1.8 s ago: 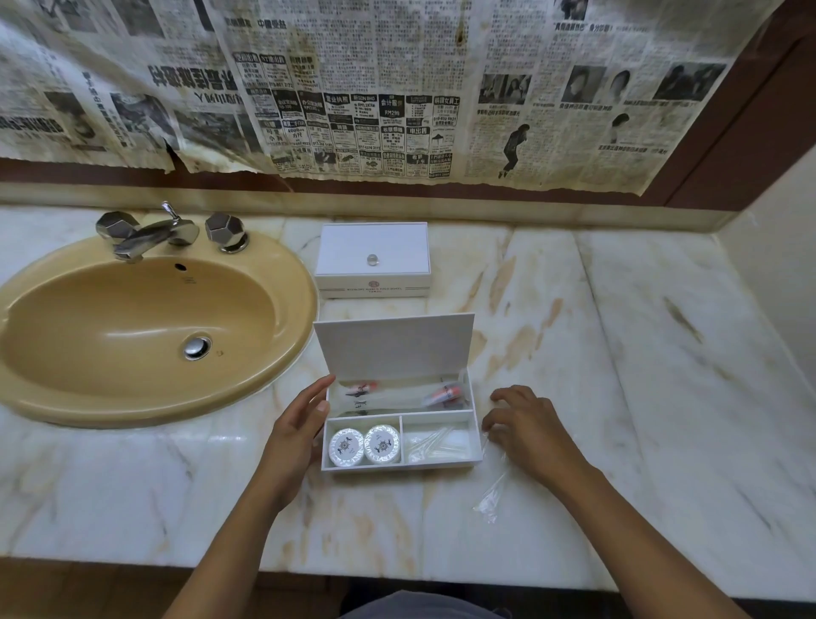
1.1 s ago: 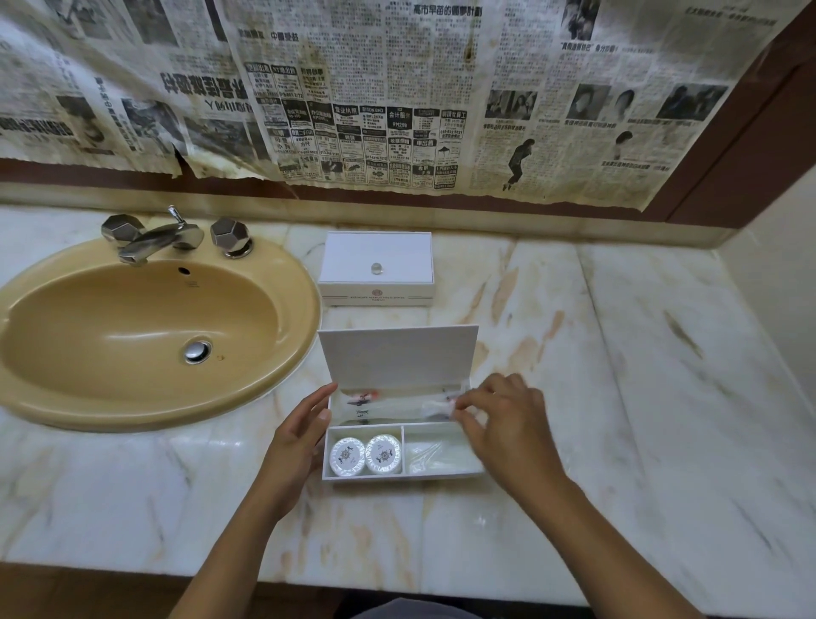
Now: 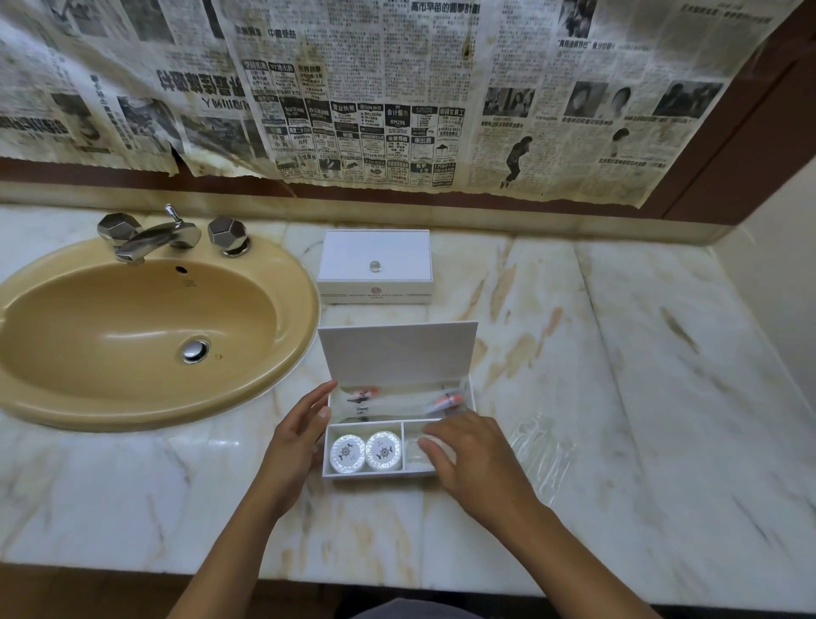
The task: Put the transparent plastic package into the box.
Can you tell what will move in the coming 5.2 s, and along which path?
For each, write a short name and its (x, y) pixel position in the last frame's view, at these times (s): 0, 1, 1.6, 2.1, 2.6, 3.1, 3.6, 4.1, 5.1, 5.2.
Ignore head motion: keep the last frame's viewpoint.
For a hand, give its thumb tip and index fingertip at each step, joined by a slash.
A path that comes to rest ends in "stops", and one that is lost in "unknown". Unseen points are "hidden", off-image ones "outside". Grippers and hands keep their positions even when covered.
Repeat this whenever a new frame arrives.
small transparent plastic packet: hidden (485, 482) (428, 443) (419, 445) (438, 449) (438, 449) (438, 449) (438, 449) hidden hidden
small transparent plastic packet: hidden hidden hidden hidden hidden hidden (488, 443) (494, 439) (426, 444) (426, 447)
right hand: (425, 441)/(425, 450) (492, 497)/(483, 493) (438, 430)/(437, 433) (434, 446)/(430, 443) (483, 400)/(485, 380) (497, 430)/(501, 400) (505, 439)/(481, 419) (506, 420)/(497, 417) (450, 448)/(455, 466) (446, 444)/(454, 462)

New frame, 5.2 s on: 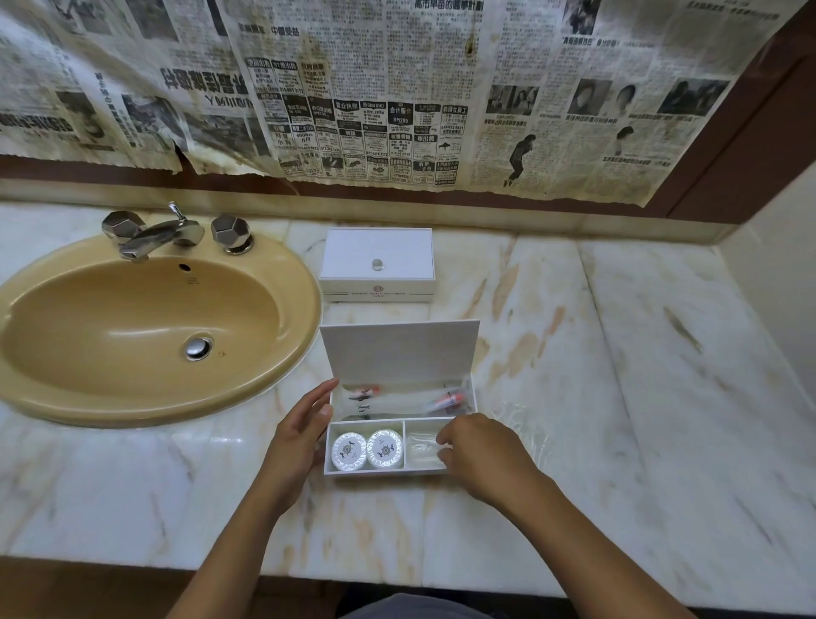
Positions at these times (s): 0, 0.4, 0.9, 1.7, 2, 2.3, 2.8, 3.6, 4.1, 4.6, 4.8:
small transparent plastic packet: hidden hidden hidden hidden (491, 435) (489, 402) (422, 443) (441, 447) stops
right hand: (447, 442)/(455, 461) (430, 430)/(427, 439) (510, 427)/(473, 405) (499, 425)/(478, 418) (500, 420)/(489, 419) (501, 396)/(497, 399) (446, 448)/(438, 459) (512, 423)/(519, 399) (512, 434)/(506, 412) (510, 432)/(498, 432) (507, 428)/(502, 425)

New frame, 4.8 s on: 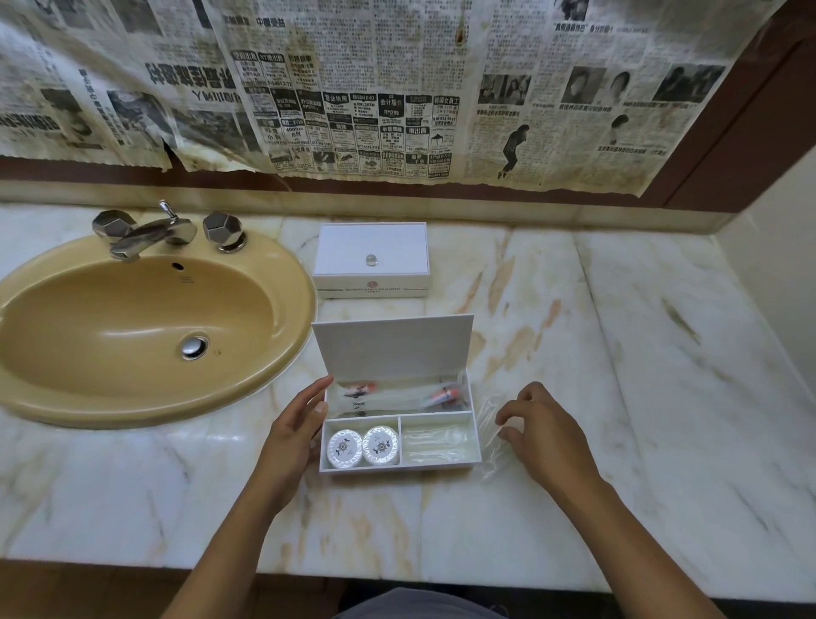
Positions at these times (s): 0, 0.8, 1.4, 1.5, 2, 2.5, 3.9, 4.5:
small transparent plastic packet: (497, 425) (454, 407) (422, 435) (418, 437) (427, 441) (427, 441) hidden hidden
small transparent plastic packet: hidden hidden hidden hidden hidden (490, 437) (419, 438) (413, 443)
right hand: (503, 422)/(498, 419) (474, 397)/(468, 399) (440, 429)/(438, 435) (429, 422)/(432, 432) (427, 417)/(426, 423) (501, 442)/(485, 420) (430, 431)/(422, 440) (413, 435)/(424, 451)

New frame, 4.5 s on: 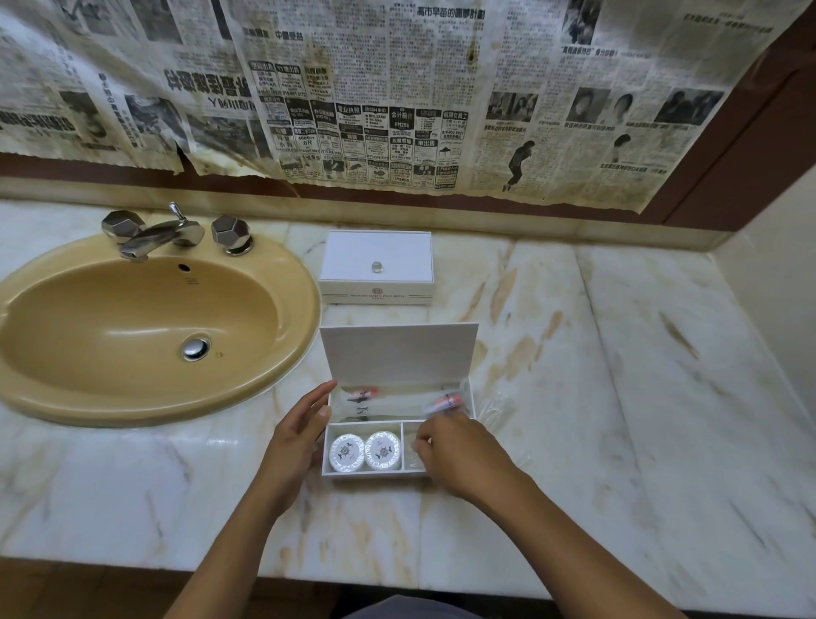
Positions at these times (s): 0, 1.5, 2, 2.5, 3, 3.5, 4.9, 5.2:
small transparent plastic packet: (414, 449) (438, 449) (438, 449) (438, 449) hidden hidden hidden hidden
small transparent plastic packet: hidden (488, 476) (484, 471) (490, 424) (424, 458) (419, 447) (438, 448) (438, 448)
right hand: (416, 441)/(426, 457) (492, 469)/(484, 455) (499, 463)/(492, 465) (499, 400)/(497, 400) (416, 453)/(415, 446) (392, 463)/(423, 468) (507, 442)/(483, 426) (504, 440)/(483, 427)

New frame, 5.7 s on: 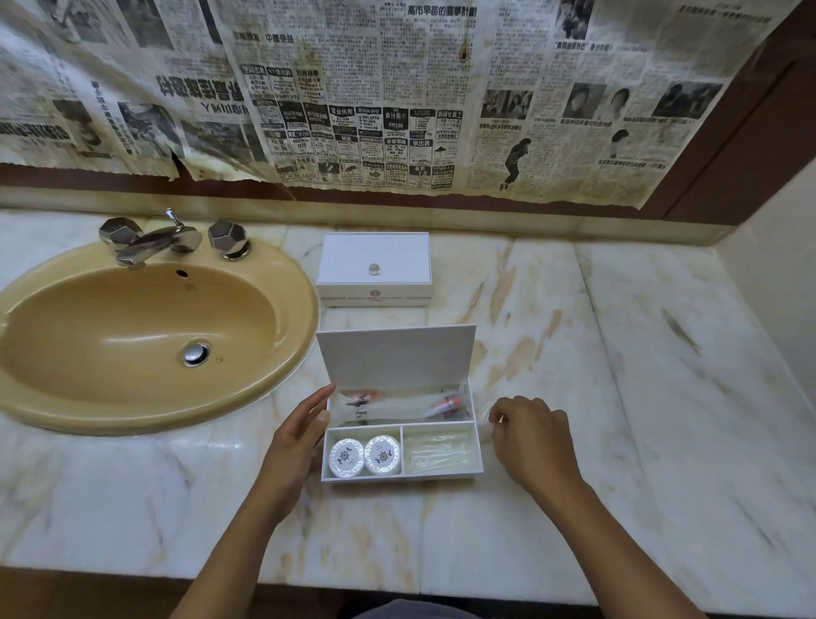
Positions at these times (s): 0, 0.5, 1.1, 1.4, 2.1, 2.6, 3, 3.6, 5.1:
small transparent plastic packet: (482, 429) (429, 441) (414, 449) (413, 450) (438, 450) (438, 450) (438, 450) (438, 450) hidden
small transparent plastic packet: hidden hidden (490, 417) (490, 417) (490, 424) (489, 428) (487, 439) (489, 413) (436, 449)
right hand: (507, 415)/(490, 409) (442, 431)/(433, 435) (424, 438)/(425, 456) (414, 443)/(425, 466) (497, 414)/(483, 394) (505, 438)/(483, 417) (509, 441)/(488, 433) (514, 404)/(500, 410) (440, 404)/(434, 409)

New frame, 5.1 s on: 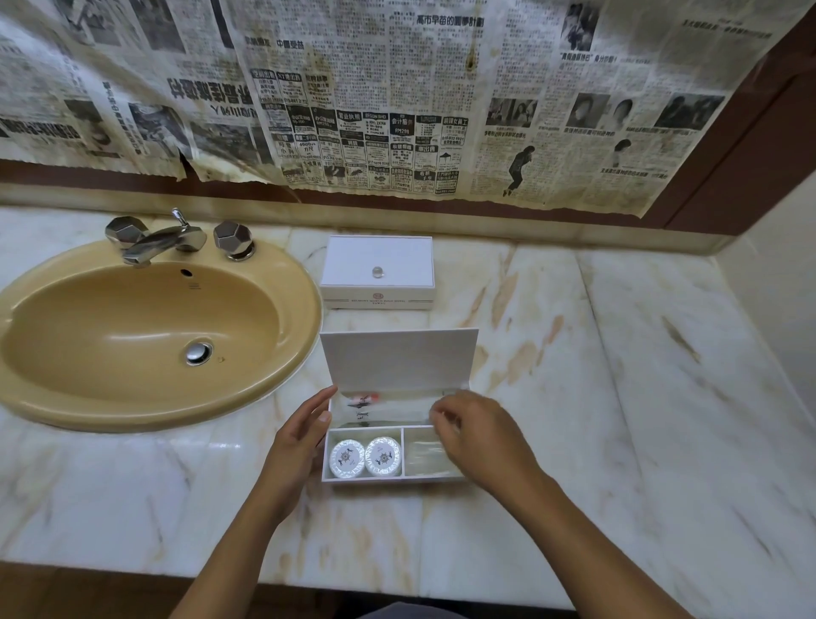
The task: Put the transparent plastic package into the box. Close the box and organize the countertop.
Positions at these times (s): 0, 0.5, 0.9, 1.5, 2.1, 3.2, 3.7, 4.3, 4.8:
small transparent plastic packet: hidden hidden (482, 432) (459, 399) (421, 451) (438, 455) hidden hidden hidden
right hand: (441, 407)/(436, 413) (496, 436)/(470, 416) (488, 427)/(471, 425) (469, 393)/(466, 391) (452, 463)/(448, 472) (389, 335)/(383, 325) (413, 449)/(395, 436) (392, 463)/(390, 440) (435, 420)/(471, 373)

